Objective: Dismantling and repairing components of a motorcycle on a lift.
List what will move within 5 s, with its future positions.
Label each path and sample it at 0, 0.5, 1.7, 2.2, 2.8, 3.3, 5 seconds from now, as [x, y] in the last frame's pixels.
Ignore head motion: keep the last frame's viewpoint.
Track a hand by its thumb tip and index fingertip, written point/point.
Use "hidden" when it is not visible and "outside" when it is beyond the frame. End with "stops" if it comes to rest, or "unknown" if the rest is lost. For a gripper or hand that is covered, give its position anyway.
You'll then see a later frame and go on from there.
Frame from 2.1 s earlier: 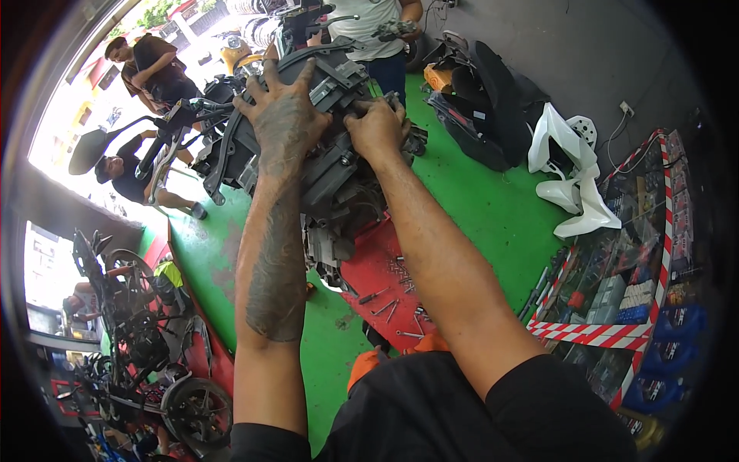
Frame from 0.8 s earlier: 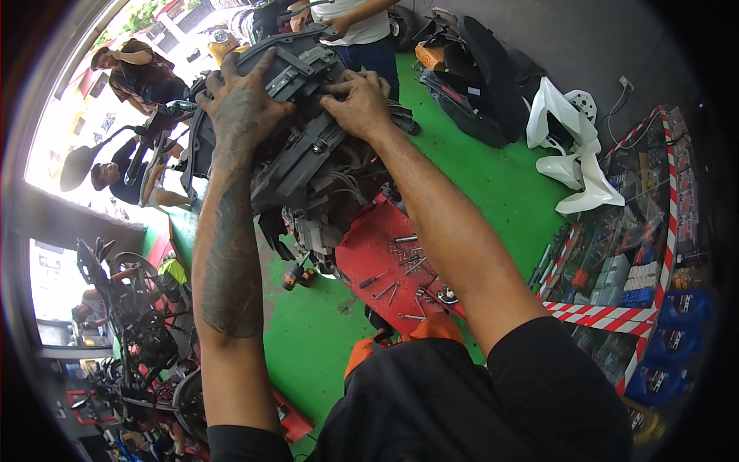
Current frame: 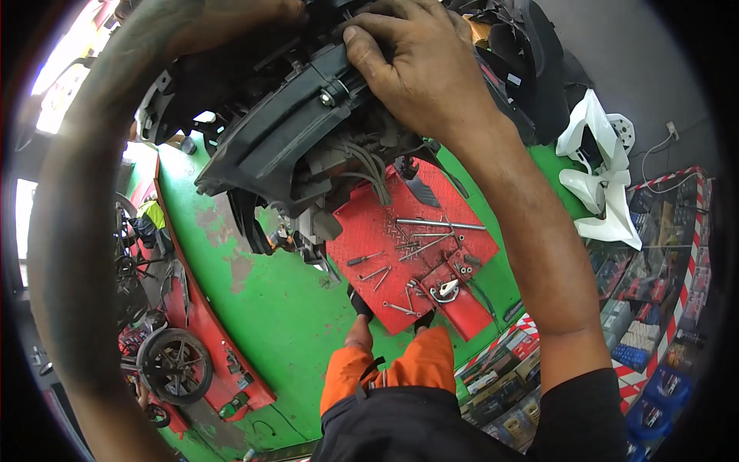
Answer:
black instrument cluster panel with clear lens: [225, 52] [265, 9] [282, 2] [275, 8] outside [250, 7] outside
left hand: [306, 11]/outside [270, 9]/outside [305, 17]/outside [281, 19]/outside [258, 28]/outside [281, 26]/outside [308, 18]/outside
right hand: [353, 38]/[354, 29] [349, 43]/[358, 36] [352, 50]/[353, 36] [352, 52]/[350, 37] [345, 40]/[355, 31] [342, 30]/[371, 32] [353, 23]/[382, 14]

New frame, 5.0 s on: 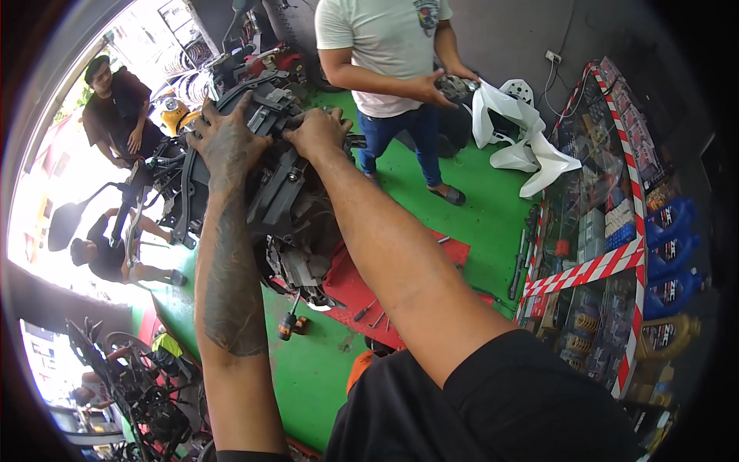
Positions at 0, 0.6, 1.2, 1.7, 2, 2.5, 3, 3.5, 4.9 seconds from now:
black instrument cluster panel with clear lens: [237, 133] [235, 137] [234, 136] [230, 141] [230, 138] [238, 134] [234, 133] [233, 132] [167, 76]
left hand: [263, 143]/[247, 94] [258, 143]/[246, 95] [259, 143]/[247, 95] [259, 144]/[245, 94] [262, 143]/[246, 95] [266, 141]/[249, 95] [261, 136]/[248, 89] [262, 139]/[249, 91] [166, 75]/[146, 24]

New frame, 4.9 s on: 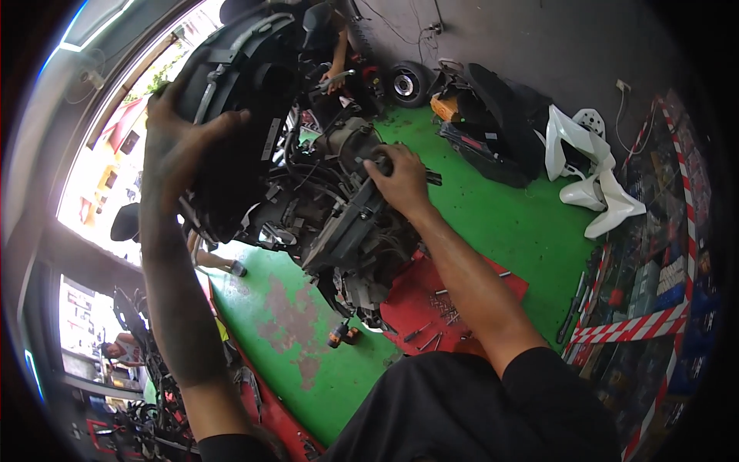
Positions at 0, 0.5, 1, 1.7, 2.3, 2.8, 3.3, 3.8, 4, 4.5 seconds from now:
black instrument cluster panel with clear lens: [237, 115] [231, 272] [267, 377] outside outside [472, 460] [585, 327] [635, 220] [624, 198] [587, 128]
left hand: [236, 117]/[208, 58] [223, 367]/[154, 359] [320, 406]/[312, 411] outside/[404, 461] outside/[374, 450] [417, 434]/[426, 415] [512, 355]/[503, 349] [591, 261]/[570, 251] [597, 231]/[566, 227] [555, 194]/[531, 189]
right hand: [370, 163]/[380, 151] [459, 263]/[457, 257] [386, 357]/[360, 334] [403, 413]/[388, 399] [413, 446]/[427, 419] [540, 399]/[516, 384] [594, 340]/[594, 342] [596, 274]/[595, 273] [598, 267]/[597, 268] [613, 277]/[613, 284]

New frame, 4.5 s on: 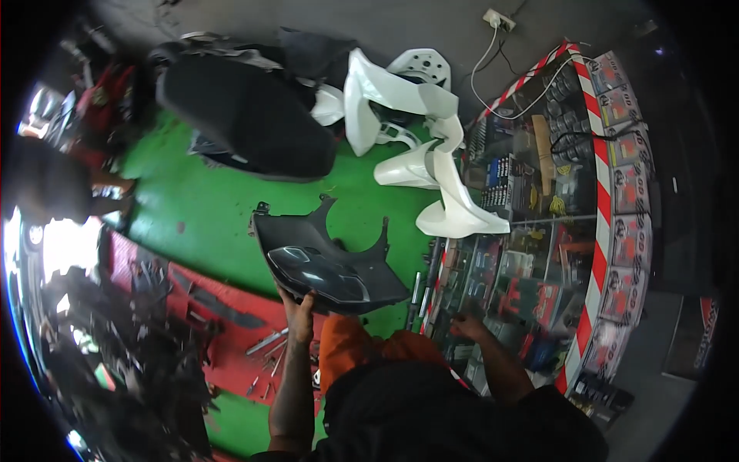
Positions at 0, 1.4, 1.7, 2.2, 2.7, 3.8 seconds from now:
black instrument cluster panel with clear lens: [326, 266] [369, 175] [368, 182] [368, 206] [363, 192] [366, 189]
left hand: [314, 290]/[283, 273] [354, 184]/[341, 182] [350, 196]/[340, 192] [365, 224]/[349, 225] [352, 204]/[338, 192] [285, 317]/[286, 325]
right hand: [449, 320]/[451, 322] [444, 261]/[441, 260] [442, 260]/[439, 259] [439, 258]/[436, 257] [439, 262]/[436, 261] [397, 182]/[397, 193]

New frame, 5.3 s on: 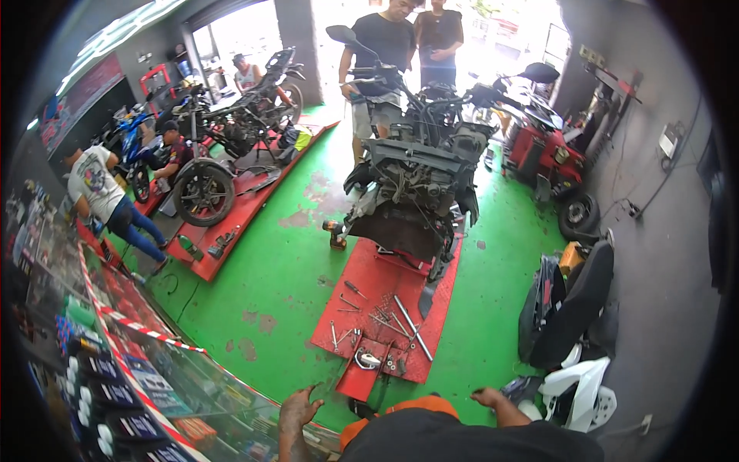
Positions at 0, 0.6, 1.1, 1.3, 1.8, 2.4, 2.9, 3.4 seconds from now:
left hand: [323, 405]/[311, 389] [273, 392]/[271, 392] [223, 352]/[226, 359] [207, 327]/[212, 333] [213, 335]/[217, 334] [211, 266]/[213, 268] [234, 248]/[234, 253] [357, 82]/[371, 90]
right hand: [468, 396]/[471, 395] [444, 385]/[446, 388] [373, 368]/[379, 371] [355, 365]/[361, 367] [326, 396]/[334, 399] [324, 304]/[328, 307] [325, 260]/[331, 265] [307, 281]/[309, 289]

